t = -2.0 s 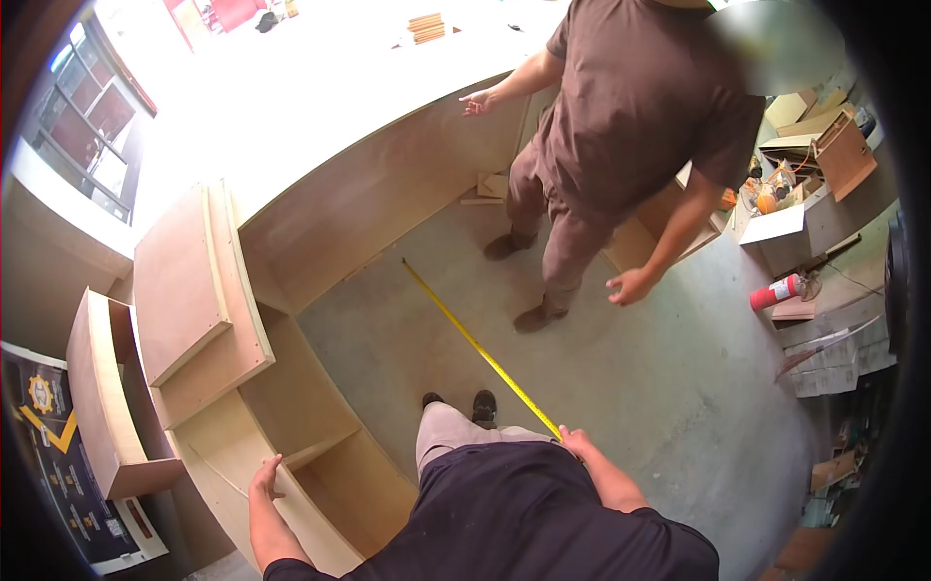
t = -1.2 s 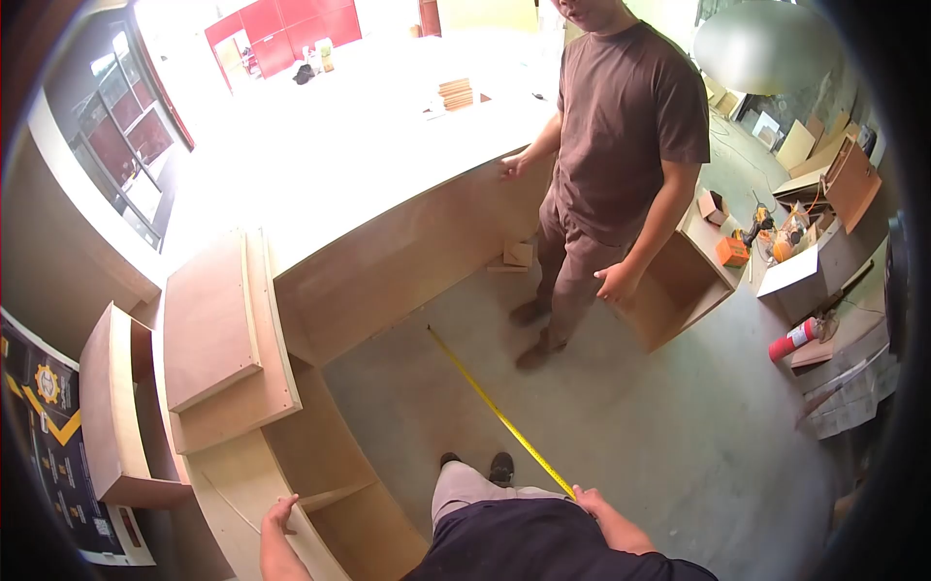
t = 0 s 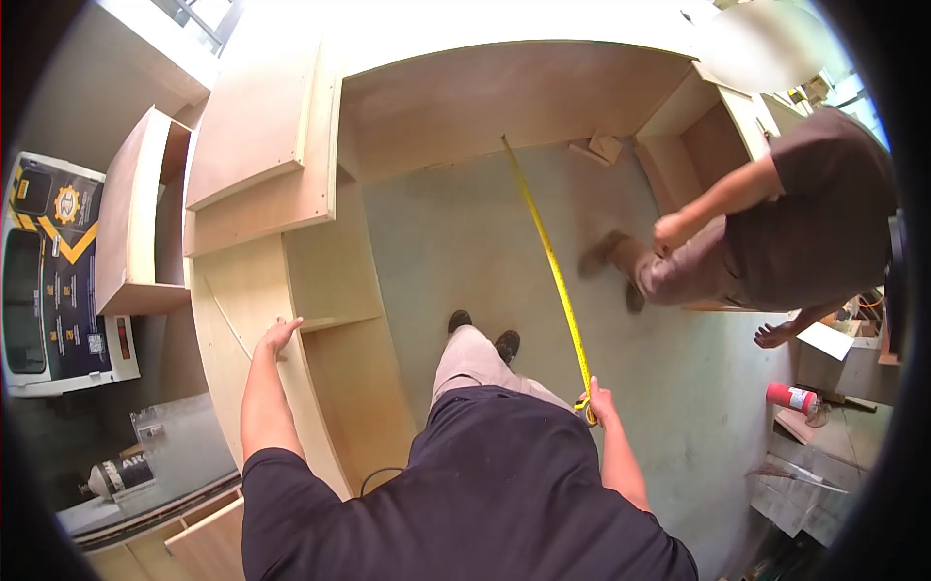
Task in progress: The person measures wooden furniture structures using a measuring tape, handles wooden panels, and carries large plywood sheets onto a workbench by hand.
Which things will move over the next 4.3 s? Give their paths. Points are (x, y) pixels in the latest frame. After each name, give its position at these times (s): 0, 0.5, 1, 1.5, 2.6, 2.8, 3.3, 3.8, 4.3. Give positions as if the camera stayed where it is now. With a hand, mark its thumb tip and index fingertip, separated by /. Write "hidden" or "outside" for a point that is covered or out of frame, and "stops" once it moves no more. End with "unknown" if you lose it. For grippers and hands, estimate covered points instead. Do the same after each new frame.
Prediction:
yellow and black tape measure: (589, 411) (577, 386) (540, 321) (530, 320) (509, 462) (508, 436) (531, 393) (556, 424) (561, 462)
left hand: (302, 321)/(280, 317) (302, 320)/(281, 318) (296, 321)/(279, 318) (297, 324)/(288, 324) (354, 333)/(335, 313) (392, 346)/(372, 320) (397, 378)/(369, 351) (323, 409)/(292, 391) (464, 440)/(487, 421)
right hand: (593, 377)/(582, 399) (577, 364)/(569, 370) (551, 305)/(544, 305) (541, 305)/(535, 303) (518, 447)/(514, 445) (519, 423)/(515, 418) (541, 384)/(533, 380) (566, 410)/(556, 407) (571, 446)/(563, 448)

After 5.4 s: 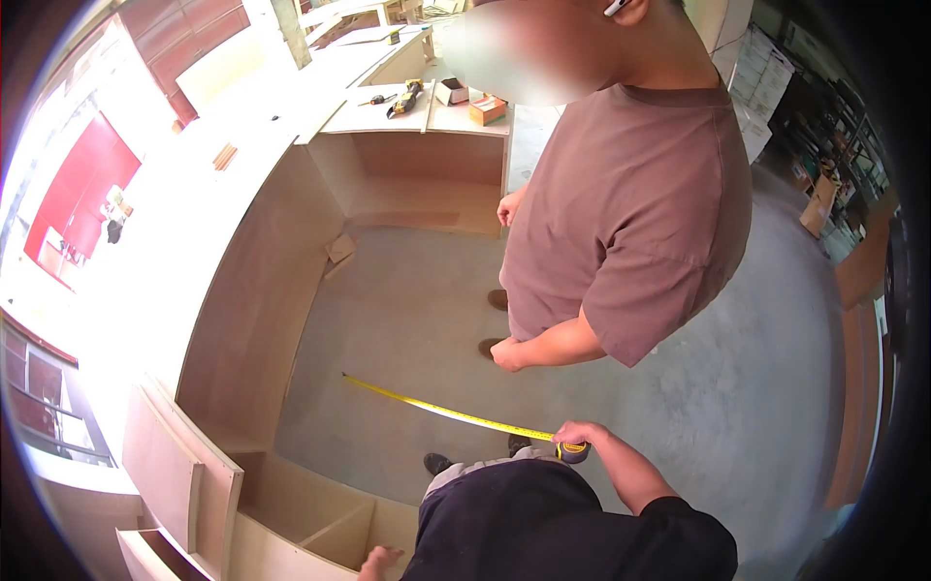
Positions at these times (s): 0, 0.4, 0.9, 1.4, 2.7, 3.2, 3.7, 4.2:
yellow and black tape measure: (572, 450) (571, 440) (573, 441) (555, 448) (561, 446) (538, 411) (630, 467) (595, 471)
left hand: (394, 539)/(383, 543) (398, 517)/(393, 515) (444, 554)/(442, 557) (363, 563)/(344, 569) (391, 578)/outside (389, 562)/(362, 567) (670, 491)/(618, 366) (732, 407)/(748, 295)
right hand: (550, 443)/(556, 444) (550, 438)/(558, 437) (552, 431)/(558, 438) (534, 450)/(542, 450) (538, 445)/(545, 445) (520, 398)/(523, 406) (609, 456)/(619, 463) (579, 448)/(583, 460)

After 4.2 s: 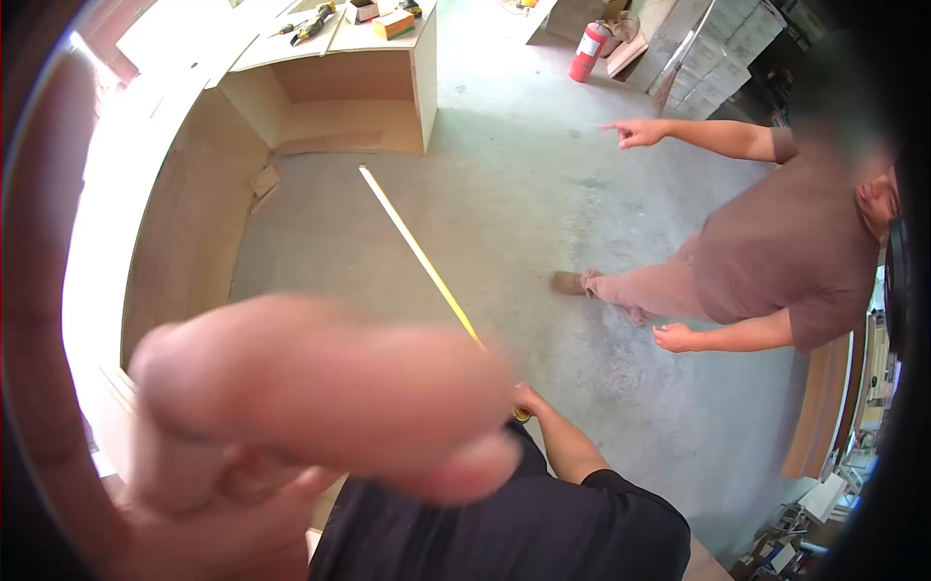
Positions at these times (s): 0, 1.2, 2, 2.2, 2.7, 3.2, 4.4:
yellow and black tape measure: (521, 414) (466, 350) (482, 367) (493, 373) (450, 326) (452, 273) (508, 389)
right hand: (501, 387)/(507, 400) (450, 324)/(452, 337) (467, 345)/(470, 355) (478, 352)/(480, 362) (440, 303)/(443, 315) (444, 250)/(438, 265) (488, 374)/(500, 384)

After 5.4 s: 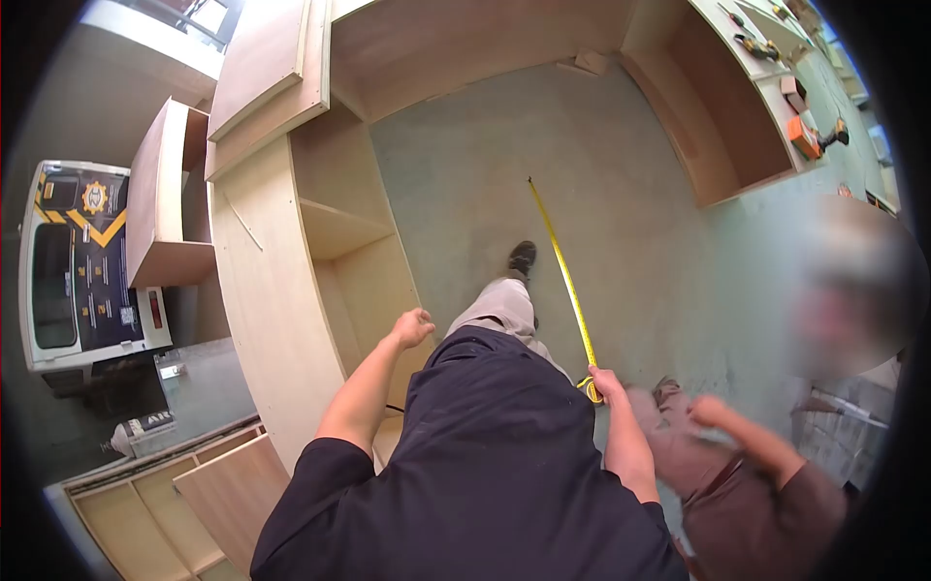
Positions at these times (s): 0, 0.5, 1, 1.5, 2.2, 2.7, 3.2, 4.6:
yellow and black tape measure: (594, 389) (671, 315) (713, 243) (653, 299) (656, 245) (668, 295) (637, 211) (745, 452)
left hand: (432, 327)/(427, 317) (501, 255)/(492, 256) (519, 408)/(521, 414) (662, 444)/(661, 443) (639, 455)/(634, 455) (613, 441)/(607, 442) (634, 440)/(629, 442) (645, 399)/(635, 397)
right hand: (591, 363)/(589, 378) (656, 287)/(656, 303) (691, 244)/(694, 251) (636, 305)/(638, 310) (638, 245)/(642, 251) (651, 300)/(654, 306) (619, 204)/(626, 209) (737, 448)/(735, 454)

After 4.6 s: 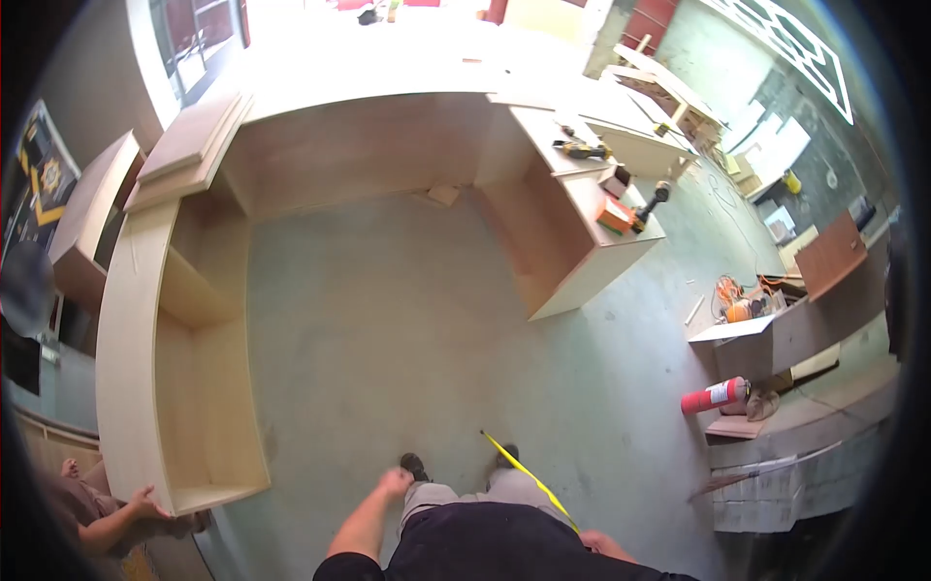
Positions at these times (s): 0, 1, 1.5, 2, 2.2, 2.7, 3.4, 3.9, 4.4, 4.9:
yellow and black tape measure: (585, 542) (657, 481) (683, 451) (722, 367) (734, 338) (734, 301) (752, 268) (750, 256) (756, 226) (758, 205)
left hand: (412, 476)/(406, 476) (628, 390)/(618, 388) (656, 313)/(647, 315) (654, 281)/(645, 284) (661, 285)/(656, 288) (691, 216)/(686, 217) (793, 169)/(797, 171) (779, 152)/(781, 151) (777, 152)/(779, 153) (737, 177)/(732, 176)
right hand: (570, 538)/(571, 545) (629, 530)/(621, 534) (688, 443)/(681, 445) (717, 358)/(715, 362) (732, 330)/(730, 336) (735, 296)/(732, 301) (751, 263)/(750, 267) (749, 254)/(748, 255) (753, 236)/(752, 237) (758, 202)/(757, 203)

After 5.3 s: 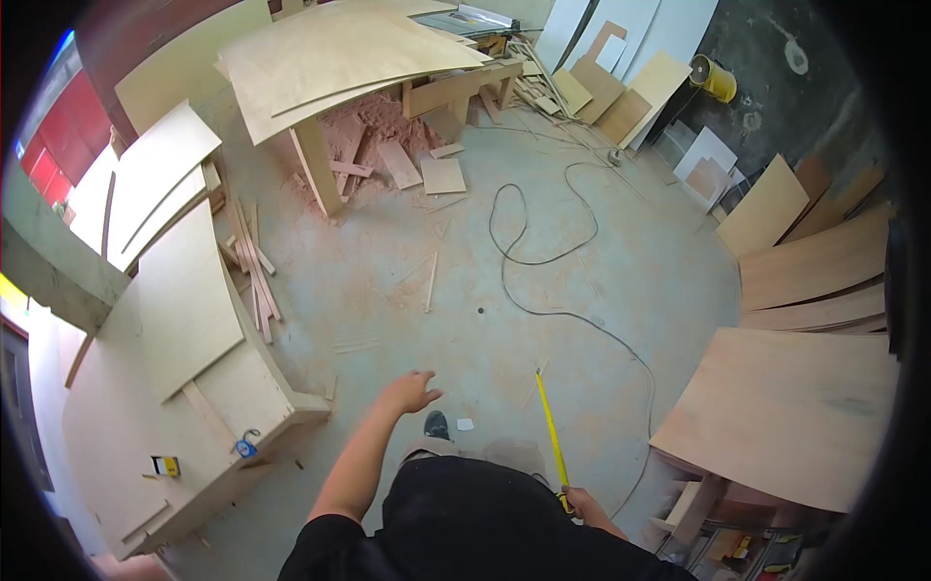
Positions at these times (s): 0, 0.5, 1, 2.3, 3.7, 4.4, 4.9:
yellow and black tape measure: (569, 504) (576, 333) (514, 120) (451, 74) (315, 159) (193, 272) (163, 415)
large plywood sheet: (349, 55) (349, 55) (349, 55) (398, 23) (278, 94) (202, 143) (152, 225)
left hand: (439, 395)/(429, 376) (498, 264)/(490, 260) (491, 122)/(487, 130) (440, 65)/(451, 75) (306, 138)/(314, 150) (188, 251)/(194, 270) (151, 388)/(160, 408)
right hand: (564, 485)/(559, 496) (579, 313)/(572, 322) (517, 103)/(508, 109) (475, 60)/(473, 66) (381, 64)/(374, 82) (305, 113)/(298, 125) (226, 207)/(224, 225)

